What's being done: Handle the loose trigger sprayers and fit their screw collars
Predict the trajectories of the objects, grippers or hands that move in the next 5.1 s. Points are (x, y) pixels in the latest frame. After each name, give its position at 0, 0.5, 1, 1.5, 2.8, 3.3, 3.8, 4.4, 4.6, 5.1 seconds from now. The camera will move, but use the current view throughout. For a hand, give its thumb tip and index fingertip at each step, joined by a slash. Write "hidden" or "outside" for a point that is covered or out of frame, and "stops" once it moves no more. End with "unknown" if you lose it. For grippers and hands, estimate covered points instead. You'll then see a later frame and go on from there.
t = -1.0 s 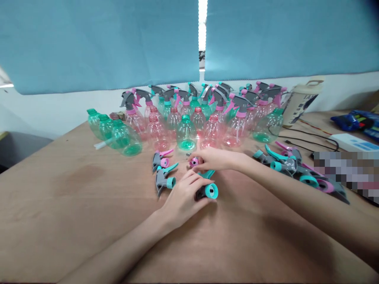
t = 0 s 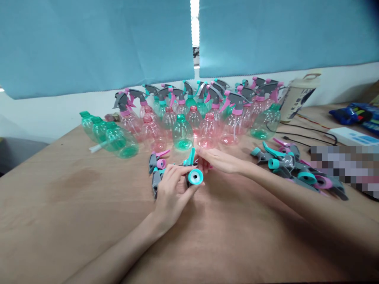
grey and teal trigger sprayer: (191, 171) (197, 180) (209, 186) (213, 177) (221, 182) (221, 184) (219, 183) stops
left hand: (199, 181)/(197, 172) (208, 186)/(201, 182) (219, 191)/(214, 185) (216, 184)/(222, 174) (224, 195)/(230, 186) (226, 195)/(230, 188) (226, 194)/(227, 184) (226, 199)/(227, 182) (226, 199)/(227, 183) (222, 192)/(225, 181)
right hand: (195, 148)/(195, 170) (217, 197)/(210, 192) (224, 197)/(212, 185) (227, 196)/(216, 182) (228, 196)/(227, 191) (230, 197)/(231, 197) (235, 195)/(228, 195) (238, 190)/(227, 189) (236, 192)/(226, 190) (234, 201)/(223, 188)

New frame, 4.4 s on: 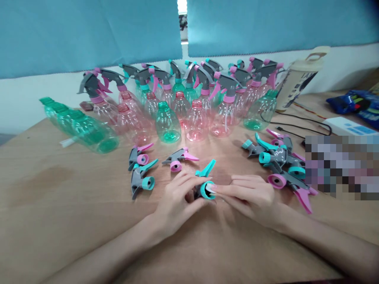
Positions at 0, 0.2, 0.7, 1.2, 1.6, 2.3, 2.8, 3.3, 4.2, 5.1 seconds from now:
left hand: (210, 200)/(212, 182) (210, 200)/(212, 183) (206, 193)/(210, 181) (211, 201)/(212, 185) (214, 203)/(215, 184) (214, 203)/(216, 185) (211, 197)/(212, 184) (213, 200)/(215, 184) (214, 203)/(216, 184) (205, 192)/(211, 178)
right hand: (222, 193)/(210, 192) (219, 195)/(209, 193) (217, 206)/(207, 190) (219, 195)/(212, 192) (219, 197)/(213, 191) (217, 200)/(212, 193) (219, 197)/(215, 192) (218, 198)/(212, 197) (219, 194)/(214, 196) (228, 184)/(222, 182)

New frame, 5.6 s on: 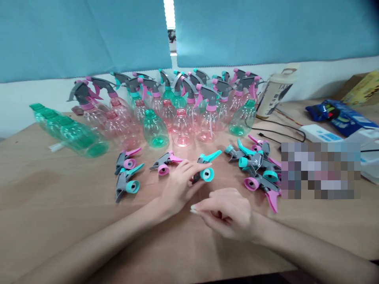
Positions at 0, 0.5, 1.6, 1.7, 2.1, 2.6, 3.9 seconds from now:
grey and teal trigger sprayer: (204, 169) (253, 152) (257, 152) stops
grey and teal trigger sprayer: (125, 184) (125, 184) (125, 184) (125, 184) (124, 183) (130, 189) (176, 178)
grey and pink trigger sprayer: (165, 163) (165, 163) (165, 167) (165, 167) (164, 170) (165, 169) (184, 179)
left hand: (206, 180)/(211, 169) (233, 163)/(239, 156) (148, 205)/(158, 196) (141, 208)/(150, 201) (112, 221)/(130, 214) (110, 209)/(119, 197) (177, 197)/(174, 181)
right hand: (200, 213)/(196, 214) (220, 174)/(221, 167) (165, 174)/(166, 171) (162, 174)/(164, 168) (150, 182)/(157, 171) (159, 183)/(156, 179) (185, 193)/(185, 181)

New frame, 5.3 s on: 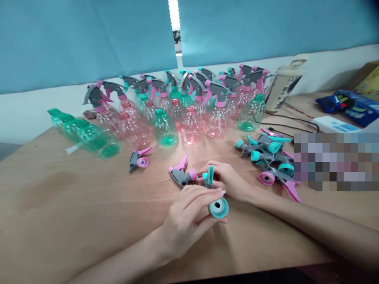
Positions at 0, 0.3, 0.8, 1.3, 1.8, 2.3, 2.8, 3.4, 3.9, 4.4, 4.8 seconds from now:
grey and teal trigger sprayer: (214, 197) (203, 185) (199, 180) (198, 181) (197, 182) (199, 182) (200, 184) stops
white ring gasket: (219, 207) (207, 193) (204, 183) (203, 183) (201, 186) (201, 186) (203, 187) (208, 192) (210, 186) (205, 187) (208, 185)
left hand: (226, 220)/(226, 198) (215, 204)/(212, 184) (209, 192)/(209, 177) (205, 189)/(207, 177) (205, 190)/(206, 178) (203, 190)/(207, 177) (204, 192)/(209, 181) (205, 193)/(210, 180) stops
right hand: (203, 180)/(198, 182) (187, 175)/(181, 176) (214, 175)/(213, 176) (206, 194)/(207, 183) (205, 195)/(202, 185) (206, 194)/(203, 186) (207, 196)/(205, 185) (209, 197)/(210, 196) (213, 187)/(213, 189) (212, 188)/(209, 192) (211, 194)/(211, 191)

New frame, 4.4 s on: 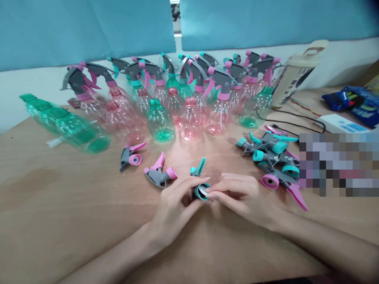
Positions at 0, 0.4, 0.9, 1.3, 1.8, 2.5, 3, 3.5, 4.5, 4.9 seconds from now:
white ring gasket: (204, 192) (208, 191) (211, 189) (216, 185) (214, 181) (208, 197) (208, 193) (208, 194) hidden hidden
left hand: (206, 198)/(208, 183) (207, 198)/(209, 184) (207, 201)/(213, 188) (208, 203)/(214, 190) (202, 194)/(207, 182) (206, 199)/(205, 175) (207, 200)/(204, 174) (206, 198)/(207, 180) (202, 201)/(212, 186) (206, 203)/(212, 182)
right hand: (212, 194)/(208, 197) (211, 201)/(211, 197) (211, 199)/(214, 194) (216, 191)/(225, 190) (221, 183)/(215, 175) (215, 195)/(207, 198) (217, 195)/(213, 196) (218, 198)/(207, 184) (216, 201)/(205, 180) (215, 199)/(208, 179)

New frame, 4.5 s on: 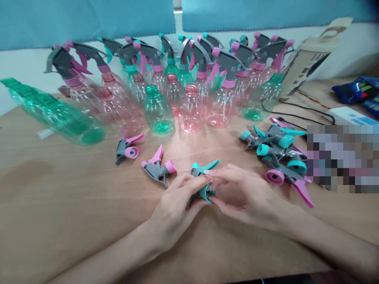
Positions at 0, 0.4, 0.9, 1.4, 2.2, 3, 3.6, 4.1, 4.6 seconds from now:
grey and teal trigger sprayer: (203, 185) (205, 187) (202, 185) (200, 183) (209, 184) (209, 181) (272, 149) (258, 148) (233, 143)
left hand: (202, 197)/(213, 181) (206, 199)/(213, 178) (205, 196)/(212, 177) (204, 192)/(209, 173) (211, 196)/(212, 176) (206, 190)/(212, 177) (272, 174)/(281, 156) (256, 150)/(253, 134) (236, 157)/(230, 138)
right hand: (218, 198)/(207, 175) (216, 195)/(210, 174) (218, 193)/(208, 176) (214, 194)/(210, 175) (211, 185)/(213, 173) (213, 181)/(213, 166) (286, 133)/(281, 116) (274, 125)/(262, 115) (243, 137)/(237, 113)

